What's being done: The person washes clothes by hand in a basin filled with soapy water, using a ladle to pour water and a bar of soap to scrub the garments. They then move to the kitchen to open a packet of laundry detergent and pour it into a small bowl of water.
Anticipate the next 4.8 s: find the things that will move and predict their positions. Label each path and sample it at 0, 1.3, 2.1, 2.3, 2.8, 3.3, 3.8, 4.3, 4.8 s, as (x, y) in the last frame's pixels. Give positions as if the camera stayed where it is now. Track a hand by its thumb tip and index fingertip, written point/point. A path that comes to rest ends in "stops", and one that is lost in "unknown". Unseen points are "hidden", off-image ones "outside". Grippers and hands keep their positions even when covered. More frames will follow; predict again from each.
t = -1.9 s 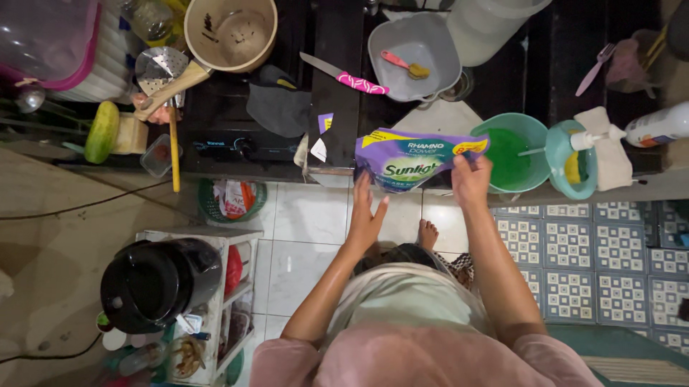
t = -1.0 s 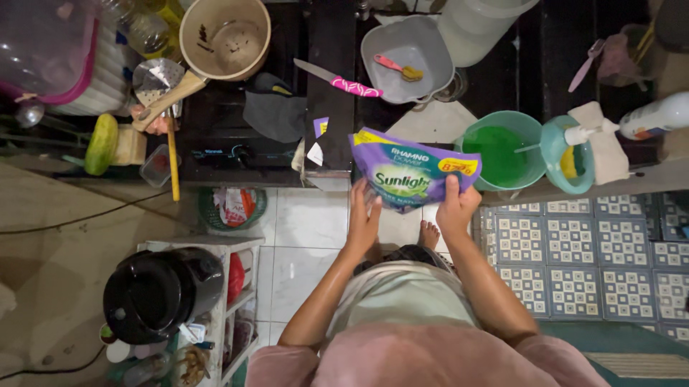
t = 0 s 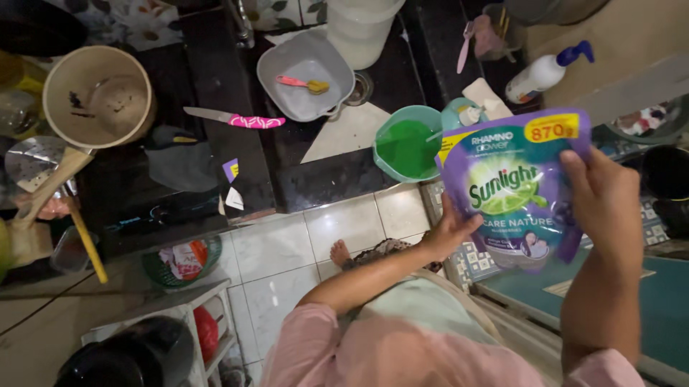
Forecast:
purple Sunlight soap pouch: (510, 188) (504, 172) (500, 170) (498, 169) (497, 169) (497, 170) (496, 171) (496, 171) (508, 165)
left hand: (478, 217)/(457, 188) (478, 199)/(463, 173) (474, 198)/(463, 176) (473, 196)/(463, 178) (472, 195)/(462, 175) (473, 195)/(463, 176) (473, 196)/(463, 176) (473, 196)/(466, 178) (464, 181)/(445, 151)
right hand: (567, 154)/(570, 151) (540, 131)/(545, 135) (529, 126)/(533, 126) (529, 126)/(532, 125) (525, 125)/(531, 127) (525, 125)/(529, 127) (524, 126)/(529, 131) (520, 127)/(532, 140) (574, 142)/(565, 132)

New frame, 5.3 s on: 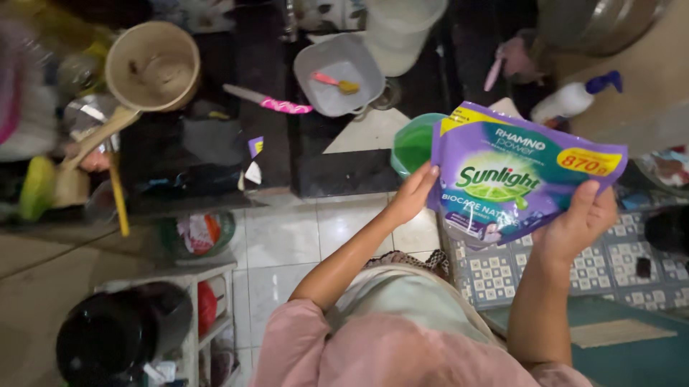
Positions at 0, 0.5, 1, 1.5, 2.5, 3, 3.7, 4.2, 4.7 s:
purple Sunlight soap pouch: (508, 177) (362, 134) (255, 1) (250, 20) stops
teal plastic bowl: (415, 145) (415, 145) (415, 145) (415, 145) (415, 145) (415, 145) (433, 152) (434, 151) (424, 152)
teal pump lid with sponge: (478, 115) (478, 115) (478, 115) (478, 115) (478, 115) (478, 115) (490, 140) (493, 142) (483, 144)
left hand: (436, 169)/(446, 161) (304, 146)/(310, 148) (199, 14)/(195, 13) (205, 36)/(202, 30) (330, 121)/(313, 99) (401, 175)/(387, 162) (416, 179)/(391, 154) (414, 181)/(388, 154) (404, 181)/(377, 155)
right hand: (594, 184)/(580, 166) (419, 100)/(415, 81) outside (295, 6)/outside (334, 82)/(325, 54) (563, 132)/(566, 123) (478, 152)/(489, 129) (496, 136)/(499, 119) (479, 140)/(483, 125)

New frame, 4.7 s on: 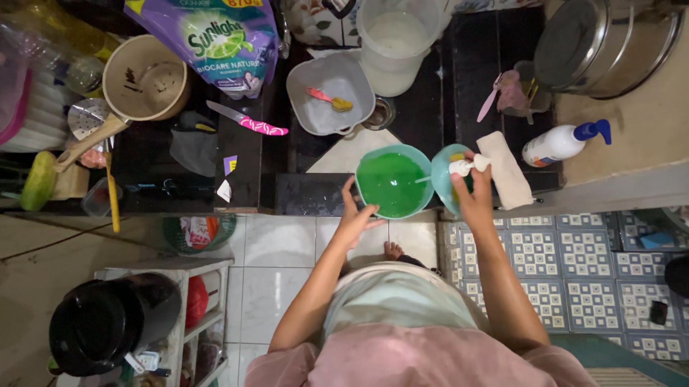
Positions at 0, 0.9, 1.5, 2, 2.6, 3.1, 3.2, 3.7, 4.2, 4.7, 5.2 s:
teal plastic bowl: (394, 182) (391, 183) (367, 172) (347, 142) (335, 96) (331, 79) (330, 78) (332, 71) (341, 65) stops
teal pump lid with sponge: (454, 180) (456, 169) (460, 169) (420, 126) (408, 142) stops
left hand: (376, 207)/(354, 177) (369, 210)/(347, 180) (350, 203)/(325, 182) (334, 181)/(311, 161) (332, 142)/(312, 125) (332, 131)/(308, 117) (332, 132)/(308, 116) (332, 125)/(309, 111) (341, 115)/(318, 103) stops
right hand: (453, 174)/(460, 159) (458, 161)/(467, 144) (464, 159)/(472, 141) (412, 140)/(414, 122) (425, 102)/(421, 93) (381, 61)/(382, 62) (385, 52)/(389, 48) (394, 43)/(396, 51) (373, 39)/(364, 56) (388, 40)/(387, 53) (385, 26)/(377, 41)

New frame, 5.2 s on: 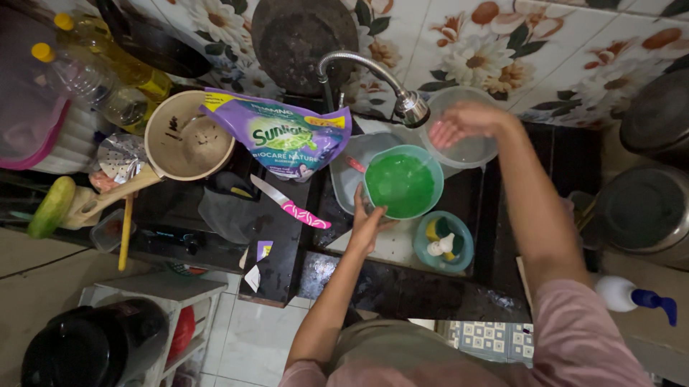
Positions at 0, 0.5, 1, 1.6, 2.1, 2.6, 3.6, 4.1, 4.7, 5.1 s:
right hand: (443, 127)/(431, 136) (437, 116)/(424, 129) (446, 121)/(441, 130) (437, 119)/(428, 127) (434, 122)/(420, 135) (447, 126)/(445, 134) (433, 122)/(420, 133) (447, 117)/(436, 125) (438, 135)/(423, 142) (438, 128)/(433, 142)

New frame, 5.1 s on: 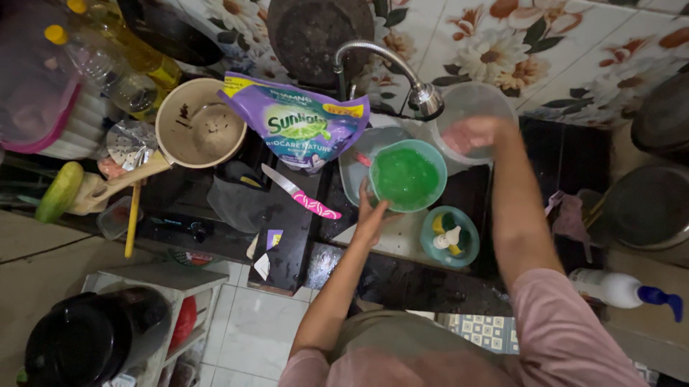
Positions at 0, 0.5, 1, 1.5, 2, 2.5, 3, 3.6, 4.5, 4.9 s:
right hand: (445, 121)/(439, 135) (455, 111)/(449, 118) (433, 141)/(421, 153) (395, 200)/(394, 200) (395, 179)/(383, 169) (398, 197)/(394, 195) (421, 170)/(412, 163) (417, 178)/(426, 169) (443, 116)/(429, 129) (456, 112)/(446, 120)

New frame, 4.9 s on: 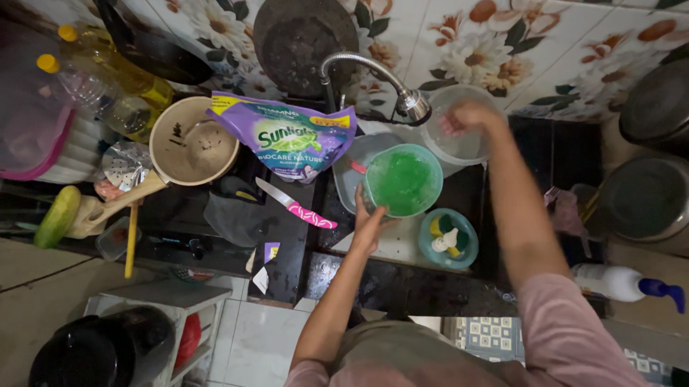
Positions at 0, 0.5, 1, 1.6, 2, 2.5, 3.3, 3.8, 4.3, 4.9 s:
right hand: (448, 114)/(438, 123) (430, 124)/(419, 137) (440, 127)/(437, 133) (436, 130)/(428, 136) (434, 125)/(425, 137) (436, 117)/(429, 131) (435, 122)/(427, 132) (432, 121)/(420, 135) (449, 123)/(448, 129) (430, 131)/(420, 138)

